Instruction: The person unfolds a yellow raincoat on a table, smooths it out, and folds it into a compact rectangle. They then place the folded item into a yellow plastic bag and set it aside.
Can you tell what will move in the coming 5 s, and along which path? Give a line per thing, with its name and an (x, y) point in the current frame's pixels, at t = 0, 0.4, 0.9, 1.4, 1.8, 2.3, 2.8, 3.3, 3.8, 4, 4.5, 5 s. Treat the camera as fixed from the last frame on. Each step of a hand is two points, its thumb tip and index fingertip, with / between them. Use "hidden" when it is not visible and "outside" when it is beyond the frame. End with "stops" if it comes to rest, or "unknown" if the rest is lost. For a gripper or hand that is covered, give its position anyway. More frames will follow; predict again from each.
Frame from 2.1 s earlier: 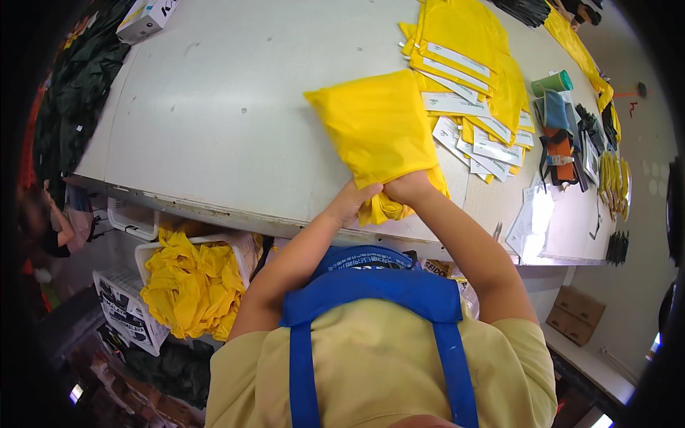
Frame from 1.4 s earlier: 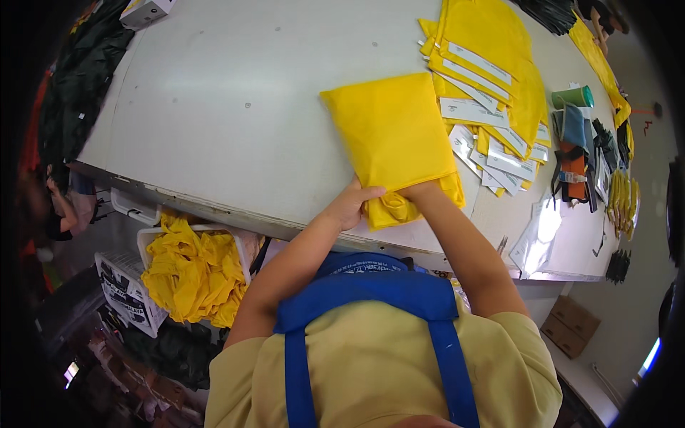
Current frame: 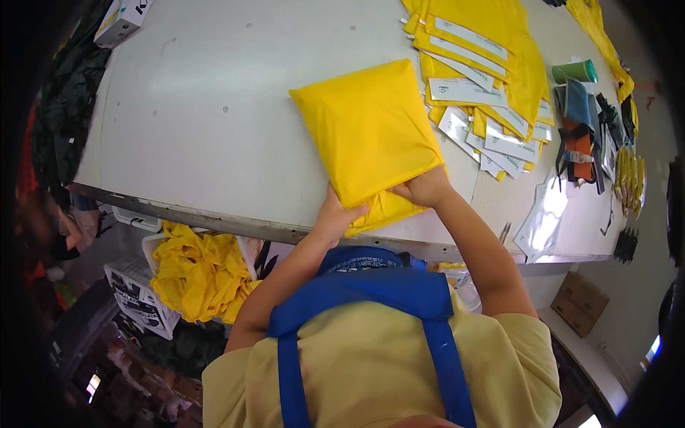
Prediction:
yellow plastic packaging bag: (367, 131) (346, 190) (378, 208) (387, 219) (392, 223) (397, 228) (398, 225) (385, 231) stops
folded yellow raincoat: (377, 205) (294, 189) (352, 169) (369, 180) (369, 181) (366, 206) (366, 200) (365, 202) (364, 203) (364, 203) (369, 201) (359, 205)
left hand: (363, 211)/(345, 174) (304, 147)/(322, 127) (346, 174)/(334, 161) (366, 206)/(353, 176) (362, 209)/(354, 179) (354, 198)/(366, 203) (353, 187)/(352, 180) (346, 192)/(350, 185) (343, 188)/(340, 188) (339, 187)/(337, 189) (350, 179)/(350, 184) (315, 167)/(317, 155)
right hand: (390, 189)/(389, 161) (332, 183)/(330, 150) (369, 140)/(368, 131) (386, 177)/(379, 133) (381, 167)/(378, 146) (385, 186)/(375, 158) (389, 164)/(382, 146) (396, 181)/(385, 160) stops

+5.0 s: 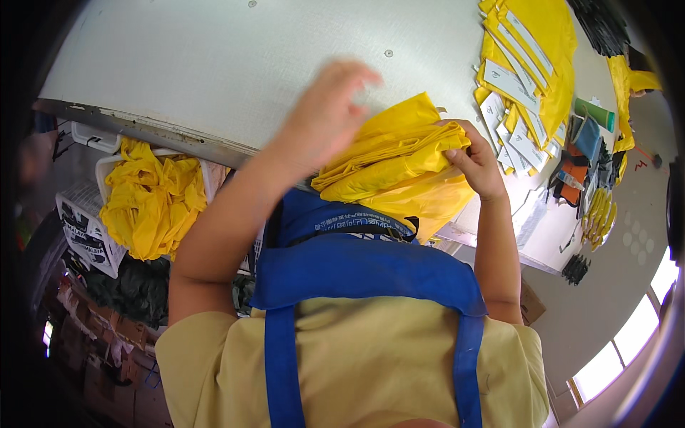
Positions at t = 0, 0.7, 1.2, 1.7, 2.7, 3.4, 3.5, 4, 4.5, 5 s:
yellow plastic packaging bag: (417, 195) (410, 198) (413, 202) (416, 203) (440, 189) (433, 192) stops
folded yellow raincoat: (394, 160) (397, 166) (411, 170) (417, 170) (429, 150) (424, 150) (426, 152) (416, 159) (411, 163) (416, 156)
small metal thread snips: hidden hidden hidden hidden hidden (489, 215) (493, 220) (439, 139) (423, 142) (440, 129)
left hand: (368, 104)/(375, 90) (401, 147)/(398, 144) (407, 149)/(404, 148) (411, 146)/(412, 145) (404, 147)/(404, 144) (404, 145)/(405, 142) (405, 143)/(405, 141) (403, 139)/(402, 137) stops
right hand: (445, 150)/(440, 127) (427, 164)/(427, 156) (429, 151)/(439, 150) (439, 144)/(441, 134) (505, 159)/(511, 154) (485, 223)/(491, 222) (489, 223)/(494, 222) (460, 141)/(451, 122) (443, 138)/(440, 135) (452, 133)/(445, 121)

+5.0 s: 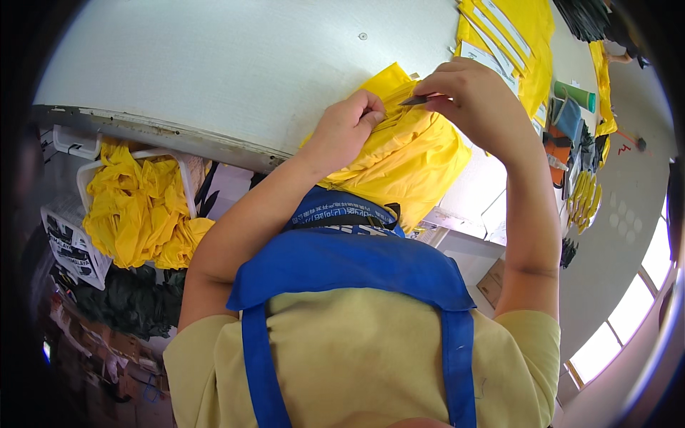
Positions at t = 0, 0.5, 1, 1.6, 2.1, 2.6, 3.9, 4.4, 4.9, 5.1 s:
yellow plastic packaging bag: (413, 171) (411, 171) (413, 170) (401, 168) (401, 178) (400, 180) (372, 139) (403, 114) (403, 108) (405, 106)
folded yellow raincoat: (394, 135) (388, 138) (393, 126) (381, 130) (379, 147) (378, 146) (335, 118) (369, 100) (371, 93) (372, 89)
small metal thread snips: (416, 101) (397, 113) (438, 63) (469, 84) stops
left hand: (379, 115)/(378, 114) (379, 115)/(377, 116) (371, 106)/(371, 105) (366, 104)/(364, 102) (366, 120)/(374, 114) (377, 111)/(371, 112) (316, 80)/(317, 75) (333, 99)/(337, 98) (337, 113)/(331, 101) (334, 116)/(330, 97)
right hand: (429, 106)/(422, 95) (417, 107)/(414, 104) (446, 70)/(440, 54) (415, 106)/(410, 79) (428, 137)/(422, 107) (430, 135)/(424, 107) (370, 67)/(391, 61) (351, 150)/(355, 115) (352, 145)/(343, 112) (347, 137)/(345, 109)

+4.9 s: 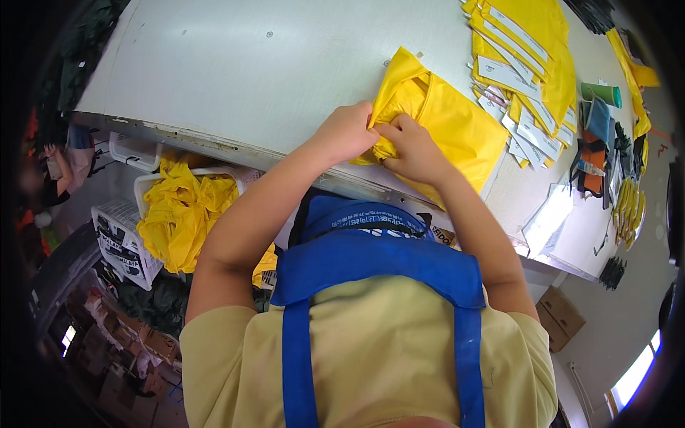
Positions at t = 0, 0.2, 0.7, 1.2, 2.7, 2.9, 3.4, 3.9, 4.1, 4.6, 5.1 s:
yellow plastic packaging bag: (441, 128) (443, 127) (441, 129) (430, 134) (422, 133) (410, 129) (457, 273) (451, 258) (451, 258) hidden hidden
folded yellow raincoat: (398, 112) (399, 109) (403, 93) hidden hidden hidden hidden hidden hidden hidden hidden
loose yellow raincoat: hidden hidden hidden hidden hidden hidden hidden hidden hidden (162, 216) (177, 221)
left hand: (371, 131)/(365, 122) (368, 134)/(364, 118) (376, 115)/(373, 100) (395, 118)/(390, 108) (370, 147)/(359, 130) (392, 141)/(387, 116) (451, 348)/(483, 337) (392, 275)/(402, 256) (322, 235)/(320, 220) (195, 219)/(173, 214) (213, 277)/(226, 261)
right hand: (386, 159)/(376, 131) (381, 152)/(378, 128) (381, 131)/(392, 91) (421, 105)/(421, 79) (428, 101)/(441, 89) (411, 156)/(445, 137) (472, 346)/(483, 335) (454, 306)/(451, 307) (427, 274)/(429, 266) (376, 250)/(381, 243) (182, 207)/(188, 218)

